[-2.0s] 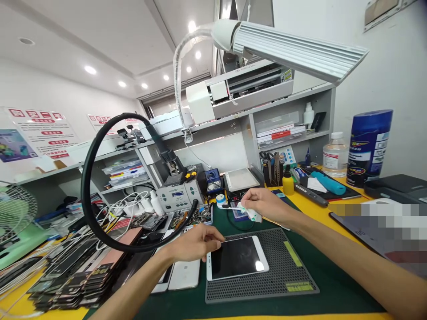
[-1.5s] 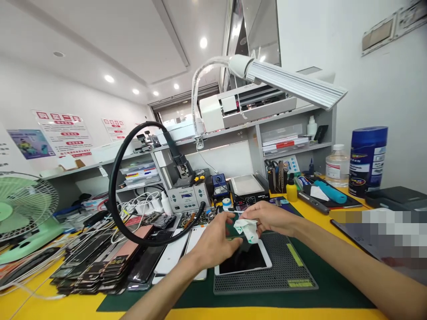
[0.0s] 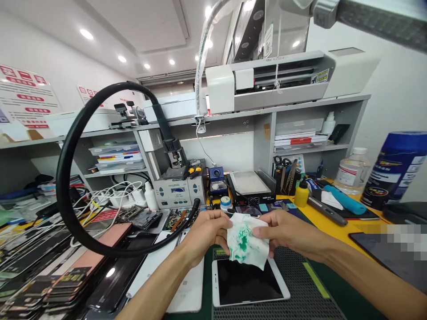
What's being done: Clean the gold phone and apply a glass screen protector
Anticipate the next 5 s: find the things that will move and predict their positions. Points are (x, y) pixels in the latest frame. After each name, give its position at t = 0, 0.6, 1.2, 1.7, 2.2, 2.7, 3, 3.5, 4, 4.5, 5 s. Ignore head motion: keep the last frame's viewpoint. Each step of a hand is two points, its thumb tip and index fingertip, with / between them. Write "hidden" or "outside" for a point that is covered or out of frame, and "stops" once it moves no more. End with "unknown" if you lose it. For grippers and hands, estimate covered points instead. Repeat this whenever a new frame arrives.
white cleaning cloth with green stains: (248, 240) (246, 237) (241, 234) (246, 232) (250, 250) (246, 236) (246, 231) (250, 237) (250, 258) (253, 266) (249, 276)
left hand: (237, 217)/(230, 227) (249, 232)/(248, 242) (244, 223)/(249, 229) (229, 232)/(240, 239) (253, 248)/(248, 247) (245, 229)/(251, 233) (243, 233)/(252, 226) (237, 228)/(246, 232) (243, 251)/(240, 246) (234, 230)/(226, 239) (228, 221)/(224, 225)
right hand: (251, 232)/(250, 242) (251, 228)/(251, 234) (250, 233)/(247, 234) (256, 217)/(251, 219) (249, 233)/(249, 230) (248, 211)/(246, 234) (246, 229)/(247, 235) (254, 232)/(241, 236) (242, 245)/(244, 250) (254, 258)/(244, 247) outside/(238, 273)

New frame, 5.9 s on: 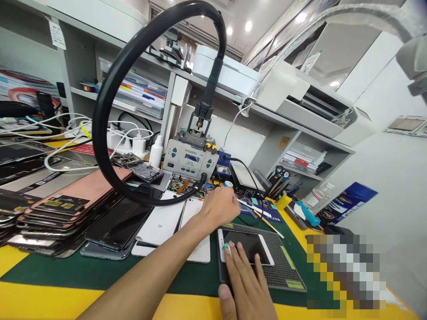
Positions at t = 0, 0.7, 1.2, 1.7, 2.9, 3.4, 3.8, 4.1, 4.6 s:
white cleaning cloth with green stains: (229, 250) (271, 254) (243, 248) (263, 241) (257, 233) (262, 243) (257, 232) (267, 253) (257, 233)
left hand: (238, 203)/(231, 201) (239, 212)/(232, 209) (239, 212)/(232, 210) (249, 229)/(242, 226) (246, 227)/(240, 223) (245, 233)/(238, 230) stops
right hand: (218, 281)/(218, 251) (273, 285)/(269, 254) (238, 276)/(231, 249) (262, 266)/(256, 241) (252, 252)/(251, 231) (259, 270)/(255, 245) (251, 249)/(251, 230) (265, 282)/(258, 253) (252, 249)/(250, 230)

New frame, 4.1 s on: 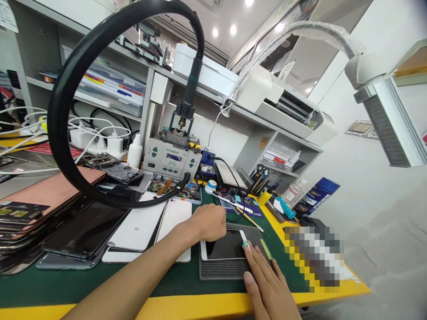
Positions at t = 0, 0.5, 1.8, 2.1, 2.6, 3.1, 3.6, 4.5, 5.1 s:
white cleaning cloth with green stains: (247, 246) (238, 228) (244, 247) (239, 236) (240, 245) (232, 228) (237, 248) (230, 244) (228, 245)
right hand: (245, 274)/(240, 247) (233, 243)/(233, 226) (240, 271)/(236, 247) (235, 256)/(232, 236) (232, 265)/(230, 243) (228, 245)/(227, 228) (227, 270)/(229, 250) (219, 269)/(221, 248) (213, 246)/(214, 229)

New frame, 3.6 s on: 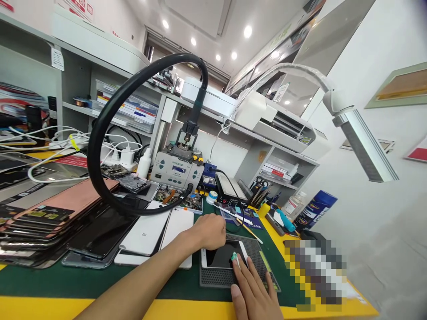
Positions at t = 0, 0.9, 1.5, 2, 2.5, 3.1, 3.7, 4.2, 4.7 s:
white cleaning cloth with green stains: (236, 258) (229, 254) (228, 255) (226, 255) (223, 250) (220, 244) (221, 258) (219, 254) (213, 248)
left hand: (226, 239)/(221, 234) (226, 238)/(221, 234) (226, 235)/(221, 230) (225, 234)/(222, 229) (224, 231)/(221, 225) (222, 228)/(219, 223) stops
right hand: (226, 280)/(228, 261) (218, 278)/(220, 258) (213, 253)/(214, 238) (219, 279)/(217, 257) (212, 254)/(214, 238) (212, 267)/(213, 248) (209, 284)/(211, 263) (211, 280)/(211, 258) (204, 271)/(205, 250)

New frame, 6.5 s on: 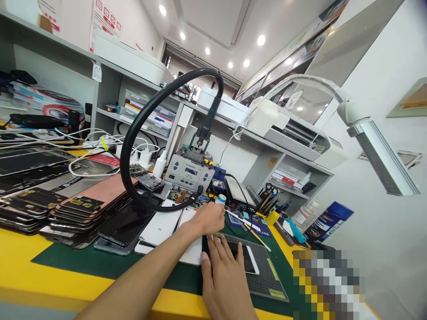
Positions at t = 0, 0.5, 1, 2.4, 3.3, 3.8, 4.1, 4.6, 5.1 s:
white cleaning cloth with green stains: (214, 252) (212, 254) hidden (226, 262) (232, 257) (231, 243) (232, 242) (239, 252) (238, 241)
right hand: (204, 253)/(205, 238) (201, 276)/(203, 256) (202, 253)/(208, 235) (212, 286)/(218, 264) (219, 278)/(224, 259) (224, 262)/(226, 244) (224, 260)/(228, 242) (231, 275)/(232, 255) (232, 256)/(234, 240)

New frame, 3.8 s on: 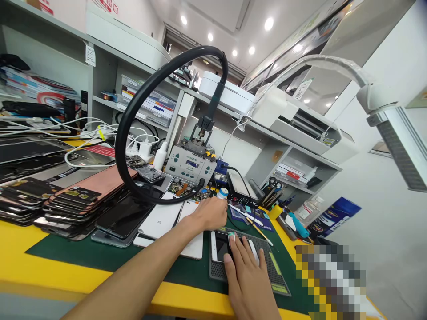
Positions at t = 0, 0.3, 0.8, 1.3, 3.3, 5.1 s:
white cleaning cloth with green stains: (232, 236) (233, 235) (240, 246) (240, 235) (247, 236) (258, 261)
right hand: (225, 255)/(227, 237) (226, 253)/(229, 236) (232, 268)/(234, 247) (234, 249)/(236, 233) (242, 251)/(242, 236) (254, 288)/(252, 264)

